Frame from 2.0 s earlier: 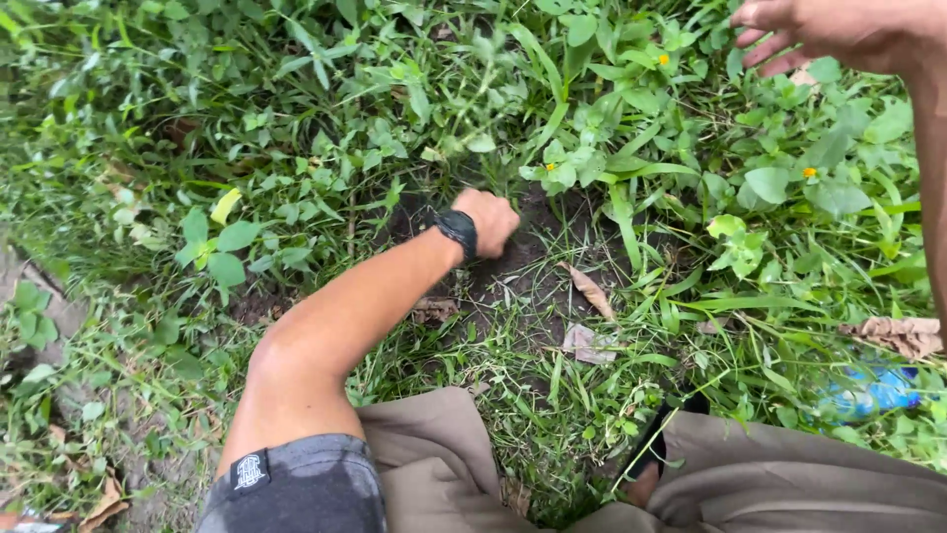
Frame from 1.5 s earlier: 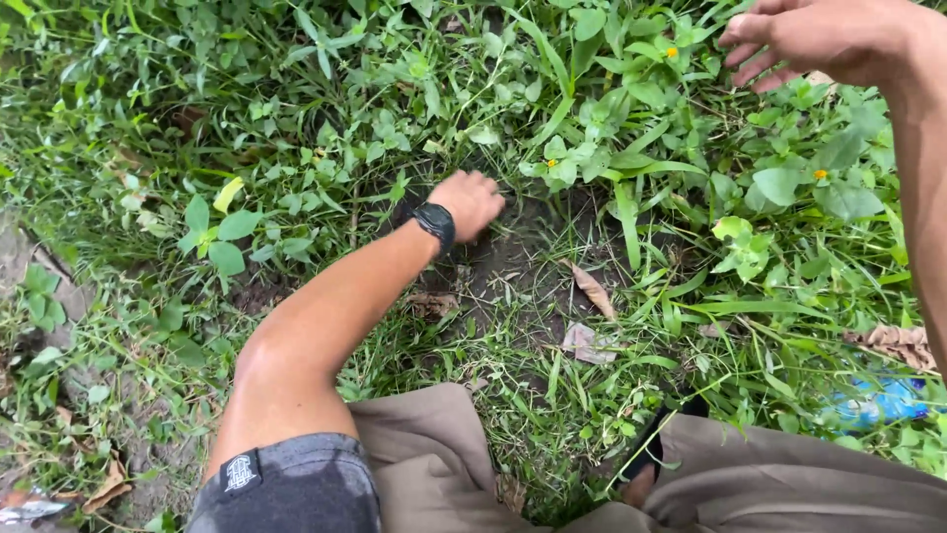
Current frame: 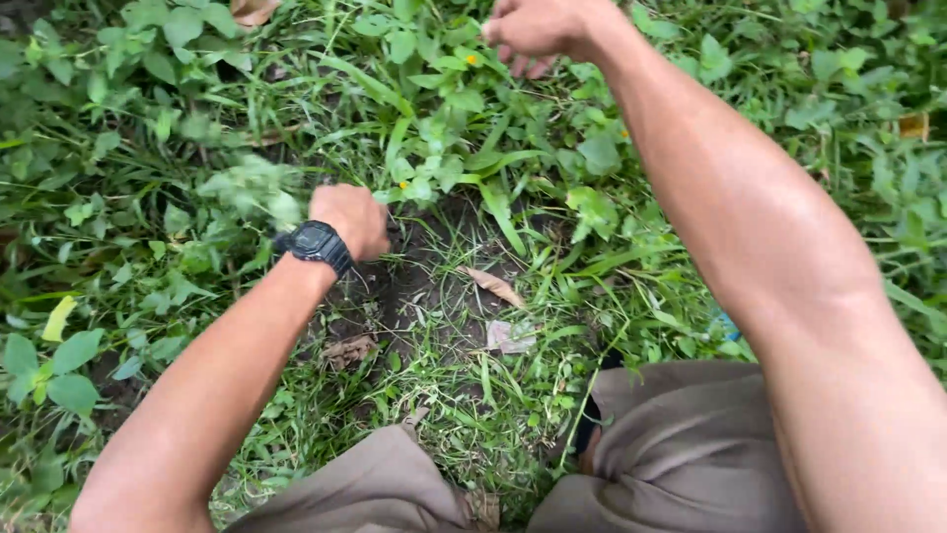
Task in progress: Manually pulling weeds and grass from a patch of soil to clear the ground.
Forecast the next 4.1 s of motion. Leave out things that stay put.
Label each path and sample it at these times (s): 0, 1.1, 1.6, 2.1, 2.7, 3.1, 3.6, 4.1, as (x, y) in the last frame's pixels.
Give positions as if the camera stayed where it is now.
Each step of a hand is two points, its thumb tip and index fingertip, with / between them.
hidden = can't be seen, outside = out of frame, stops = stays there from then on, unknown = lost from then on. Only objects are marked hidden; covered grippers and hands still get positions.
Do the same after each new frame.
tall leafy weed: (263, 192) (282, 273) (424, 102) hidden hidden hidden hidden hidden
small grass tuft: hidden hidden hidden (339, 190) (368, 173) (382, 144) (358, 132) hidden
left hand: (383, 228)/(365, 224) (308, 222)/(304, 247) (320, 128)/(310, 132) (338, 230)/(334, 229) (399, 201)/(390, 202) (408, 161)/(396, 175) (332, 181)/(336, 194) (324, 230)/(325, 213)
right hand: (489, 31)/(486, 43) (327, 236)/(333, 259) (502, 60)/(447, 67) unknown

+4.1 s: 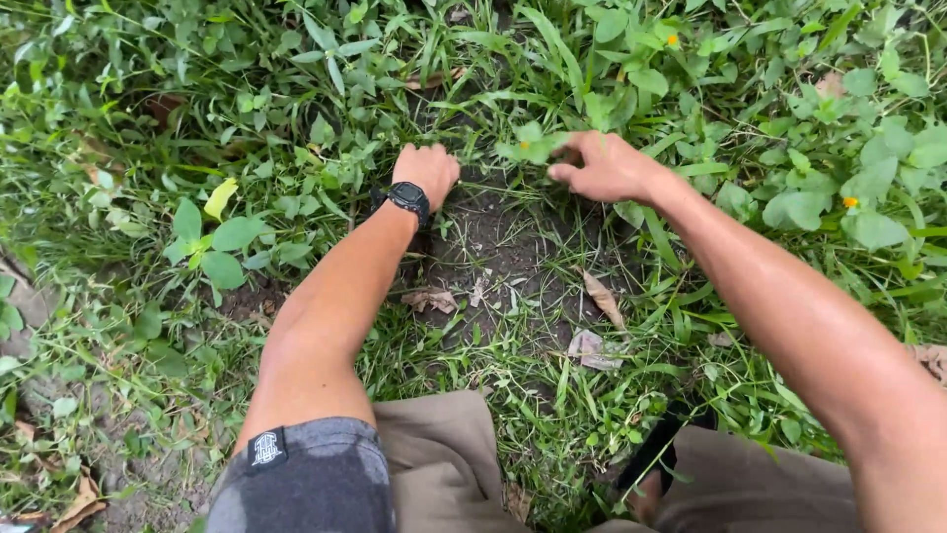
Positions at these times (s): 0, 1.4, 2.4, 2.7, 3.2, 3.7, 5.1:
grass tuft with roots: hidden (398, 120) (402, 146) (456, 210) (512, 200) (536, 203) hidden
left hand: (440, 184)/(445, 168) (425, 157)/(422, 135) (404, 178)/(403, 176) (466, 196)/(456, 203) (498, 178)/(482, 193) (449, 185)/(433, 180) (421, 130)/(411, 83)
right hand: (551, 177)/(556, 166) (518, 175)/(525, 177) (529, 197)/(528, 207) (511, 201)/(511, 209) (525, 193)/(527, 199) (535, 177)/(541, 181) (513, 232)/(517, 227)

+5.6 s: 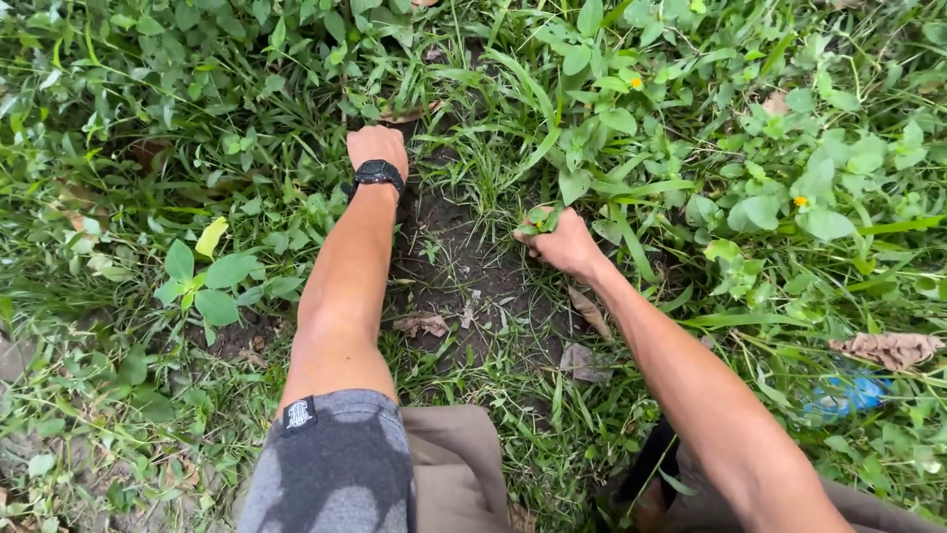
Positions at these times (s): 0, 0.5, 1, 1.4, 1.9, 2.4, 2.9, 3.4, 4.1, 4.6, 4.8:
leafy weed stalk: (370, 104) (366, 102) (392, 84) (458, 104) hidden hidden hidden hidden hidden hidden hidden
tuft of grass blades: hidden hidden hidden hidden (488, 174) (492, 179) (516, 148) (596, 112) hidden hidden hidden
thin grass tuft: hidden hidden hidden hidden hidden hidden hidden (428, 148) (441, 148) (475, 176) (499, 157)
left hand: (389, 151)/(388, 161) (387, 149)/(382, 155) (412, 133)/(405, 143) (518, 155)/(524, 164) (487, 148)/(479, 144) (509, 217)/(486, 211) (488, 168)/(504, 161) (414, 163)/(407, 143) (427, 149)/(428, 157) (477, 169)/(481, 179) (419, 136)/(427, 145)
right hand: (522, 242)/(522, 239) (525, 225)/(520, 212) (524, 199)/(521, 178) (497, 185)/(489, 139) unknown

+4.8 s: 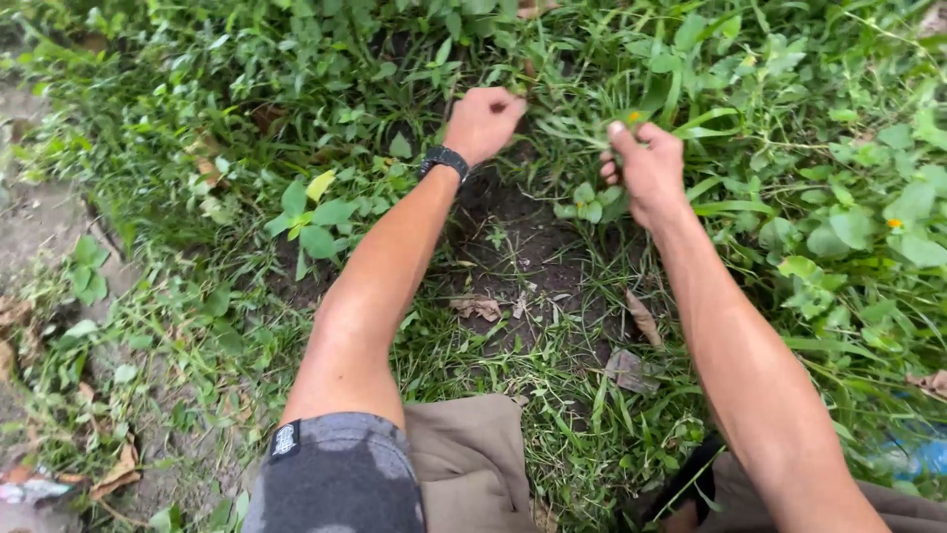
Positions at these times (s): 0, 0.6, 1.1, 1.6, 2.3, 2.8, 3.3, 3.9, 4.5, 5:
thin grass tuft: (589, 136) (749, 111) hidden hidden hidden hidden hidden hidden hidden hidden
clump of green grass: hidden hidden hidden hidden (570, 143) (578, 149) (622, 123) (626, 84) hidden hidden
grass clump with soil: hidden hidden hidden hidden hidden hidden hidden (554, 106) (564, 139) (636, 115)
left hand: (519, 110)/(524, 120) (504, 153)/(498, 154) (521, 192)/(515, 202) (570, 167)/(590, 162) (520, 150)/(520, 153) (505, 171)/(512, 178) (476, 157)/(482, 161) (460, 151)/(470, 155) (483, 149)/(487, 157) (499, 139)/(516, 152)
right hand: (616, 131)/(611, 134) (742, 135)/(742, 135) (605, 155)/(594, 163) (650, 237)/(648, 248) (547, 178)/(540, 155) (554, 182)/(563, 186) (639, 112)/(636, 116) (650, 68)/(631, 58) (579, 152)/(588, 162) (671, 130)/(661, 126)

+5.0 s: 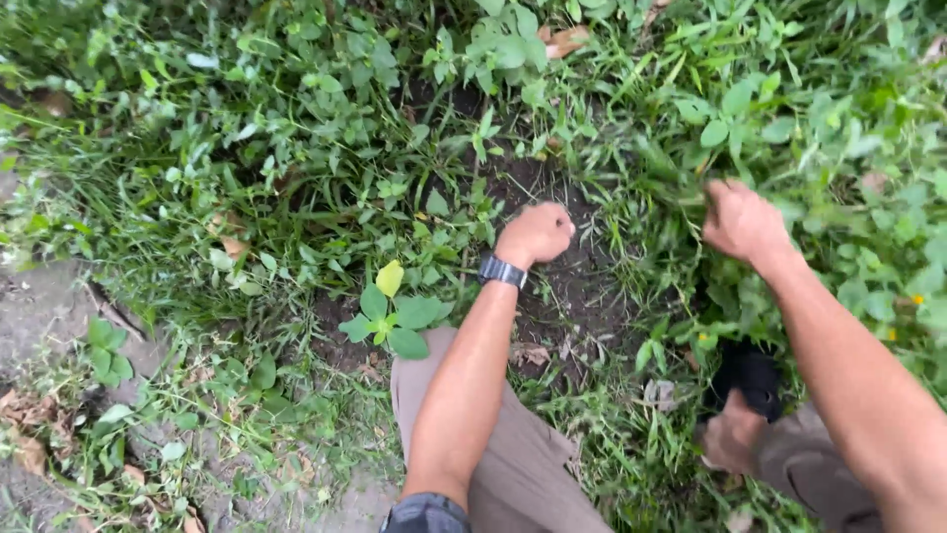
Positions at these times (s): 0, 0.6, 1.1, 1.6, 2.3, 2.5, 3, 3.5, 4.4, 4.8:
bunch of grass and weeds: hidden (575, 142) (609, 118) (632, 125) hidden hidden hidden hidden hidden hidden
bunch of long grass: hidden hidden hidden (593, 106) (579, 127) (602, 138) (638, 136) hidden hidden hidden
left hand: (560, 230)/(575, 237) (532, 207)/(536, 207) (527, 210)/(528, 215) (543, 205)/(539, 220) (546, 213)/(548, 219) (533, 208)/(536, 213) (494, 208)/(503, 209) (491, 204)/(497, 201) (496, 228)/(494, 234) (473, 265)/(461, 273)
right hand: (720, 208)/(708, 200) (560, 171)/(568, 142) (620, 143)/(618, 163) (676, 119)/(660, 134) (596, 133)/(589, 148) (632, 139)/(625, 154) (679, 108)/(661, 101) (545, 216)/(550, 220) (546, 236)/(542, 231) (495, 242)/(491, 228)

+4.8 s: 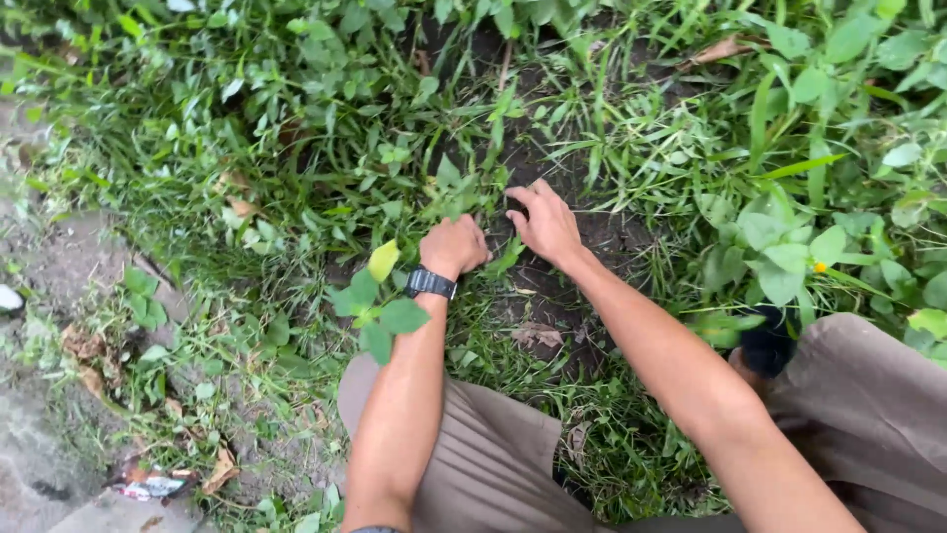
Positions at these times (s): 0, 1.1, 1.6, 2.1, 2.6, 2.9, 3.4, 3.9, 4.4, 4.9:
leafy grass clump: (621, 133) (635, 78) (623, 64) (753, 98) hidden hidden hidden hidden hidden hidden
handful of grass blades: hidden hidden hidden hidden hidden hidden (633, 85) (627, 79) (602, 129) (825, 86)
left hand: (483, 242)/(472, 248) (532, 222)/(528, 207) (514, 224)/(510, 212) (526, 161)/(509, 142) (524, 140)/(512, 143) (525, 146)/(520, 146) (519, 129)/(530, 149) (561, 208)/(539, 236) (500, 228)/(499, 234) (513, 215)/(517, 233)
right hand: (511, 216)/(508, 200) (576, 112)/(591, 68) (587, 75)/(587, 81) (774, 111)/(766, 122) (723, 155)/(748, 130) (653, 141)/(644, 135) (605, 118)/(593, 95) (620, 119)/(621, 118) (570, 192)/(573, 192) (852, 87)/(892, 100)

